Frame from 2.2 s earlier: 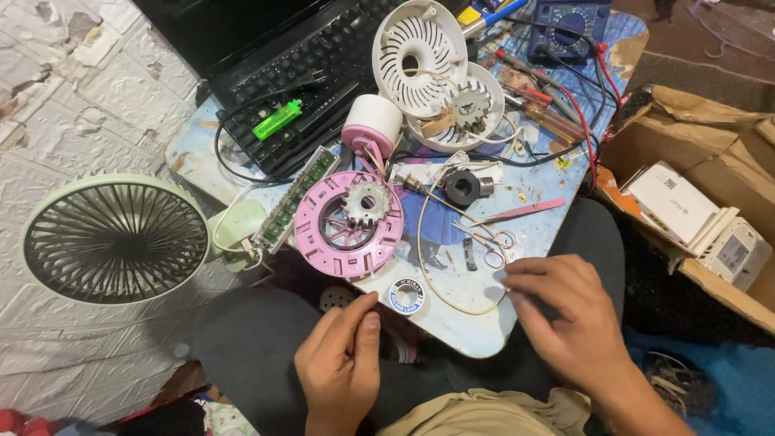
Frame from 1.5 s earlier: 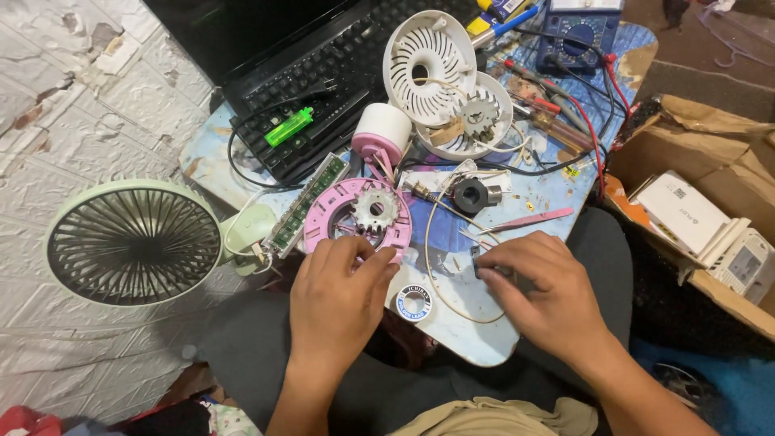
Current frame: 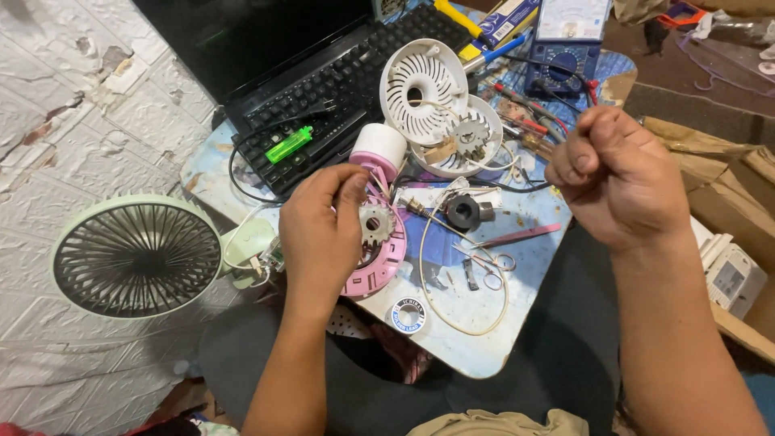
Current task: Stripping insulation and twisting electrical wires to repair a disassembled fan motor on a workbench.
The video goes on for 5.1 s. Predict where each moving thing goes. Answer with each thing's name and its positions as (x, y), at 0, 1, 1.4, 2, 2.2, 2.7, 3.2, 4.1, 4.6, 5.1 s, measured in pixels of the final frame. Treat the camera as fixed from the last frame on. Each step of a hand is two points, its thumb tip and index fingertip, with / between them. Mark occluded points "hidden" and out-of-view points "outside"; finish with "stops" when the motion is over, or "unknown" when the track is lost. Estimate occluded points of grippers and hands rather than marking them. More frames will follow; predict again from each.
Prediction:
thin copper wire: (472, 148) (527, 135) (552, 139) (530, 175) (517, 175) (491, 175) (472, 166) (446, 138) (383, 164) (342, 93)
left hand: (356, 179)/(364, 174) (310, 183)/(307, 172) (299, 182)/(277, 123) (497, 207)/(507, 217) (434, 197)/(449, 207) (358, 197)/(372, 204) (361, 187)/(354, 180) (306, 146)/(312, 139) (297, 135)/(310, 132) (306, 135)/(319, 132)
right hand: (602, 116)/(586, 127) outside (703, 127)/(683, 140) (572, 150)/(556, 162) (597, 157)/(583, 161) (631, 158)/(614, 169) (592, 156)/(579, 163) (592, 135)/(581, 141) (462, 190)/(455, 195) (480, 173)/(455, 147)

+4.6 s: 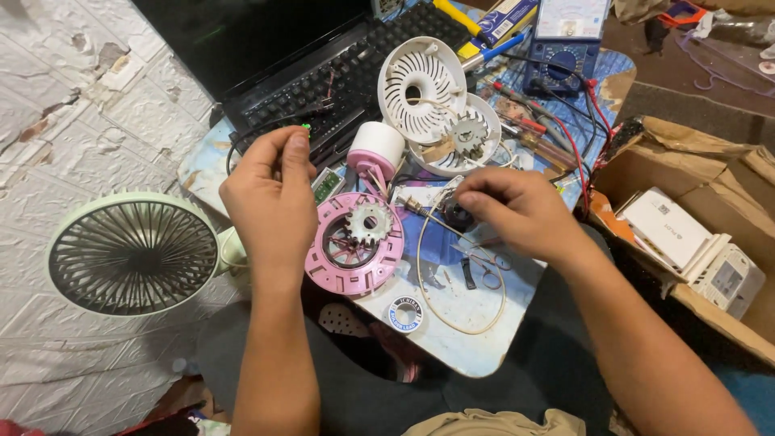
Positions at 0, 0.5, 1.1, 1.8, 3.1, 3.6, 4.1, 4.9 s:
thin copper wire: (381, 163) (339, 92) (371, 105) (397, 124) (408, 135) (438, 149) (437, 164) (476, 156)
left hand: (295, 135)/(308, 131) (303, 135)/(316, 131) (334, 140)/(345, 133) (356, 144)/(365, 141) (326, 157)/(339, 150) (392, 166)/(402, 162) (416, 179)/(426, 179) (410, 195)/(420, 197)
right hand: (461, 190)/(453, 195) (479, 174)/(453, 147) (486, 171)/(453, 113) (454, 139)/(440, 110) (495, 116)/(482, 116) (496, 143)/(477, 136) (465, 151)/(456, 142) (551, 108)/(541, 112)

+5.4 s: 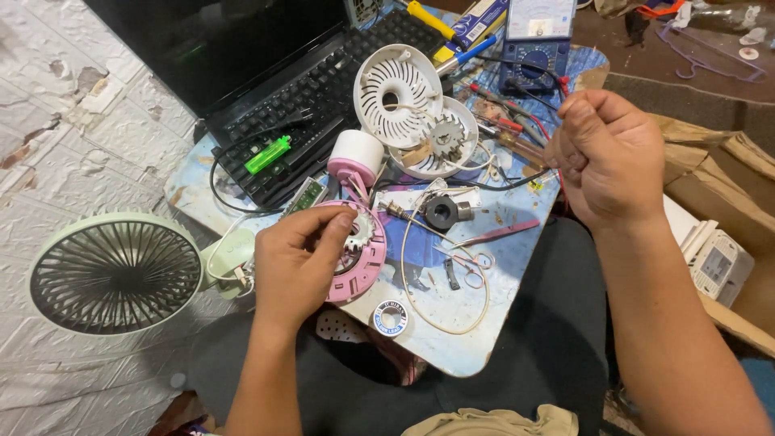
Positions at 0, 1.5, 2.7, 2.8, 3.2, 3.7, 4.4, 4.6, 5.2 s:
thin copper wire: (460, 160) (441, 187) (357, 158) (351, 154) (338, 150) (346, 146) (296, 161) (296, 151) (448, 190)
left hand: (345, 218)/(352, 215) (442, 186)/(430, 162) (221, 164)/(241, 155) (198, 167)/(217, 155) (146, 176)/(157, 161) (151, 163)/(162, 162) (138, 115)/(158, 110) (114, 140)/(123, 134) (417, 199)/(409, 169)
right hand: (576, 101)/(563, 113) (438, 194)/(430, 191) (506, 138)/(488, 138) (509, 134)/(494, 137) (538, 124)/(527, 129) (538, 128)/(534, 127) (426, 176)/(410, 187) (480, 156)/(467, 171) (501, 184)/(478, 196)

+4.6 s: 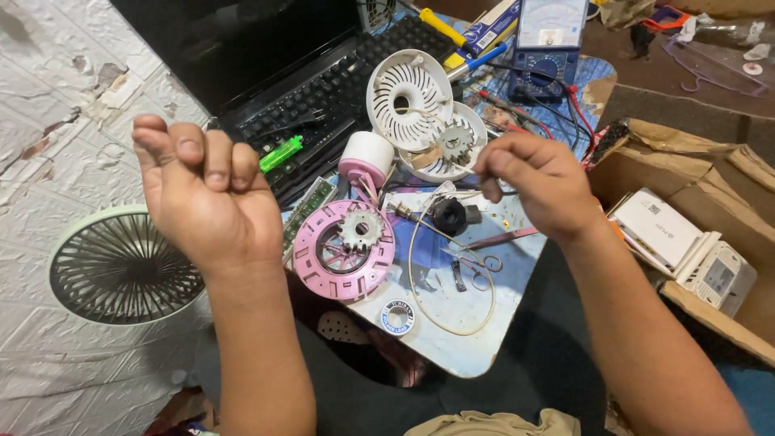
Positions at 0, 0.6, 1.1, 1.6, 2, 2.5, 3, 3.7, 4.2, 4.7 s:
thin copper wire: (315, 148) (461, 190) (486, 228) (486, 236) (481, 236) (476, 232) (473, 235) (481, 231) (490, 241) (489, 234)
left hand: (141, 131)/(151, 126) (433, 196)/(426, 168) (478, 232)/(478, 228) (476, 243)/(477, 252) (469, 241)/(475, 243) (471, 237)/(477, 221) (459, 236)/(463, 235) (469, 248)/(472, 238) (443, 250)/(435, 227) (476, 255)/(473, 233)
right hand: (492, 158)/(478, 173) (514, 186)/(489, 197) (525, 214)/(497, 217) (504, 231)/(497, 225) (504, 234)/(493, 232) (499, 235)/(491, 229) (497, 235)/(488, 238) (493, 240)/(487, 241) (508, 232)/(500, 238) (510, 231)/(497, 233)

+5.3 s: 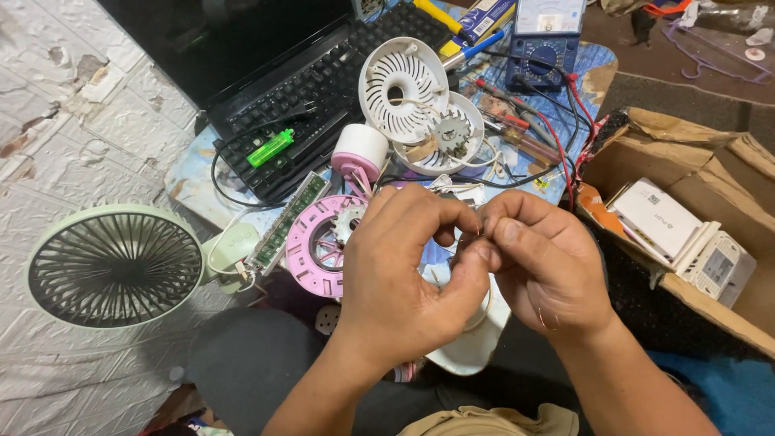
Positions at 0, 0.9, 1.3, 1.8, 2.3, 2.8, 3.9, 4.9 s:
thin copper wire: (483, 233) (453, 198) (435, 177) (425, 168) (423, 169) (536, 184) (490, 218) (474, 223)
left hand: (471, 252)/(473, 238) (384, 184)/(390, 198) (323, 173)/(337, 180) (285, 170)/(302, 181) (246, 171)/(262, 181) (342, 189)/(314, 158) (493, 248)/(494, 245) (464, 226)/(470, 225)
right hand: (505, 227)/(488, 227) (520, 213)/(511, 217) (557, 190)/(534, 183) (579, 184)/(563, 169) (607, 179)/(594, 162) (570, 189)/(561, 178) (502, 202)/(492, 188) (494, 222)/(500, 194)

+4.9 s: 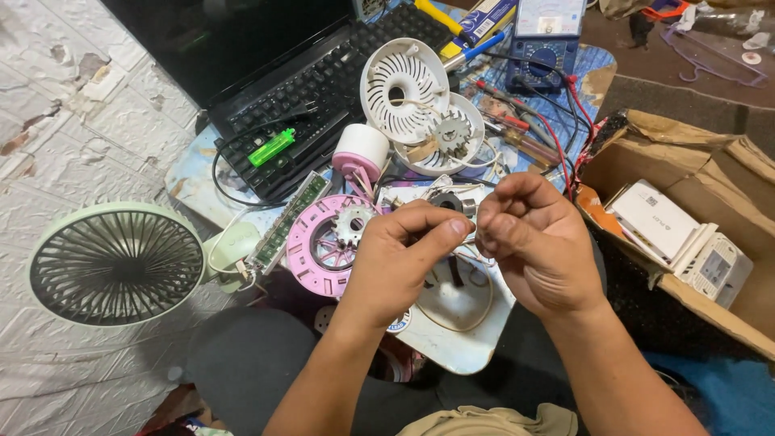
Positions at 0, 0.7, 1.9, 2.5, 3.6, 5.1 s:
thin copper wire: (475, 223) (470, 217) (431, 202) (422, 200) (396, 206) (465, 246)
left hand: (465, 226)/(471, 225) (458, 224)/(468, 221) (378, 205)/(397, 202) (349, 210)/(364, 206) (312, 216)/(309, 240) (417, 228)/(425, 224)
right hand: (495, 222)/(500, 194) (489, 212)/(481, 212) (501, 198)/(489, 205) (508, 198)/(496, 200) (491, 192)/(485, 206) (521, 278)/(512, 266)

